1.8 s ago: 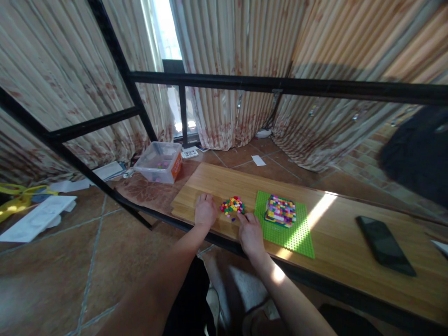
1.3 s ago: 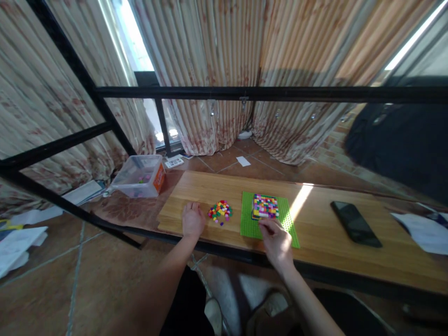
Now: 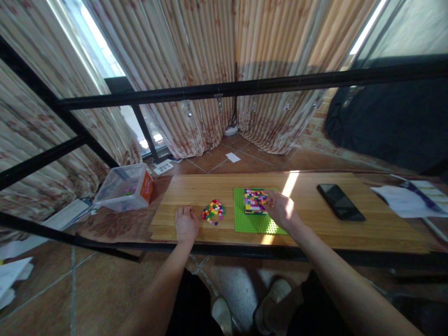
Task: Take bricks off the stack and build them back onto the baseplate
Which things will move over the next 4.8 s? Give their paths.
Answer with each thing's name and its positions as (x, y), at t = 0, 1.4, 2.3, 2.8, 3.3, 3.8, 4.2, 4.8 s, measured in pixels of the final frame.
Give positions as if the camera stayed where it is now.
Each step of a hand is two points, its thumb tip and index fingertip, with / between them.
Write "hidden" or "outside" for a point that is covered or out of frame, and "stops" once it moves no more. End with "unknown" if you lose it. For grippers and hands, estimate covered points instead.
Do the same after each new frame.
small red brick: hidden hidden (226, 221) (258, 211) (264, 203) (264, 204) hidden hidden
right hand: (267, 203)/(263, 193) (266, 205)/(270, 201) (227, 222)/(225, 225) (260, 213)/(258, 213) (265, 206)/(264, 207) (263, 204)/(264, 204) (256, 210)/(256, 209) (217, 226)/(216, 228)

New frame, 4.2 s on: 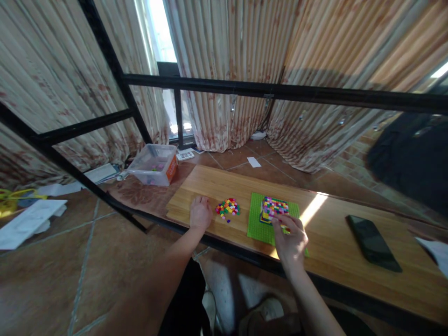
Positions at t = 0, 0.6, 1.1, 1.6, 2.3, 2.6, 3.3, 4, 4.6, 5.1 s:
small purple brick: (228, 221) (227, 221) (270, 224) (278, 215) (284, 215) (281, 212) (281, 211) hidden hidden hidden
small dark green brick: hidden hidden hidden hidden hidden hidden hidden (237, 211) (257, 221) (278, 215)
right hand: (275, 219)/(274, 218) (229, 222)/(227, 224) (271, 227)/(270, 223) (280, 217)/(277, 218) (285, 214)/(287, 215) (282, 212)/(285, 212) (283, 212)/(285, 210) (239, 214)/(235, 213) (259, 226)/(253, 223) (282, 219)/(280, 219)

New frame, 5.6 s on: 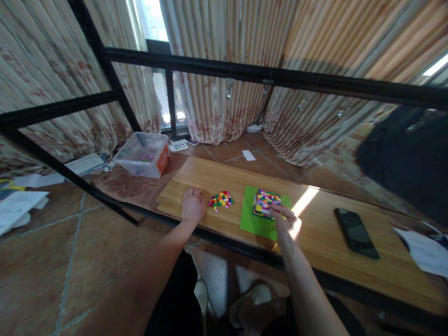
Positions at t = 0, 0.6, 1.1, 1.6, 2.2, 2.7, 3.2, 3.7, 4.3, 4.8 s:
small magenta brick: hidden hidden hidden (227, 210) (248, 213) (265, 203) (268, 204) (271, 204) (268, 204) hidden
right hand: (271, 210)/(272, 207) (271, 209)/(274, 207) (227, 208)/(224, 207) (228, 211)/(226, 212) (251, 215)/(245, 214) (269, 208)/(266, 201) (269, 207)/(266, 198) (272, 204)/(275, 202) (270, 204)/(273, 202) (235, 206)/(231, 204)

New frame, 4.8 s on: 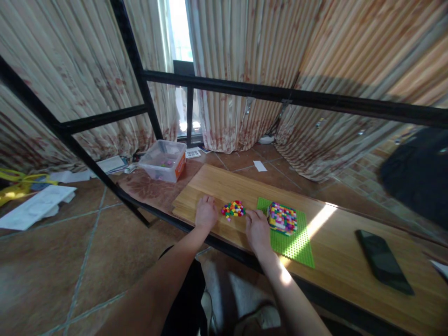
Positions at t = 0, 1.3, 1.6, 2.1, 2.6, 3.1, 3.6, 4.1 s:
small toy brick: hidden hidden (245, 215) (246, 216) (256, 220) (279, 227) (279, 218) (282, 218)
right hand: (249, 217)/(244, 213) (246, 219)/(241, 218) (248, 220)/(242, 219) (249, 220)/(243, 218) (258, 222)/(253, 220) (283, 231)/(278, 229) (280, 220)/(279, 220) (282, 219)/(282, 219)

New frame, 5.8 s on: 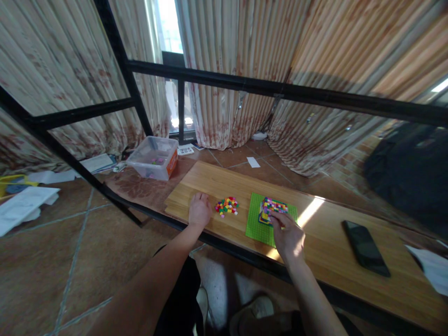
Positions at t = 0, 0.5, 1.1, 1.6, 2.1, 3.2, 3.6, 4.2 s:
small pink brick: (235, 214) (235, 214) (235, 214) (235, 214) (235, 214) (265, 212) stops
right hand: (273, 216)/(270, 214) (270, 214)/(267, 213) (271, 215)/(267, 214) (271, 217)/(267, 216) (262, 221)/(258, 217) (267, 219)/(264, 216) (270, 215)/(268, 213) (270, 213)/(268, 214)

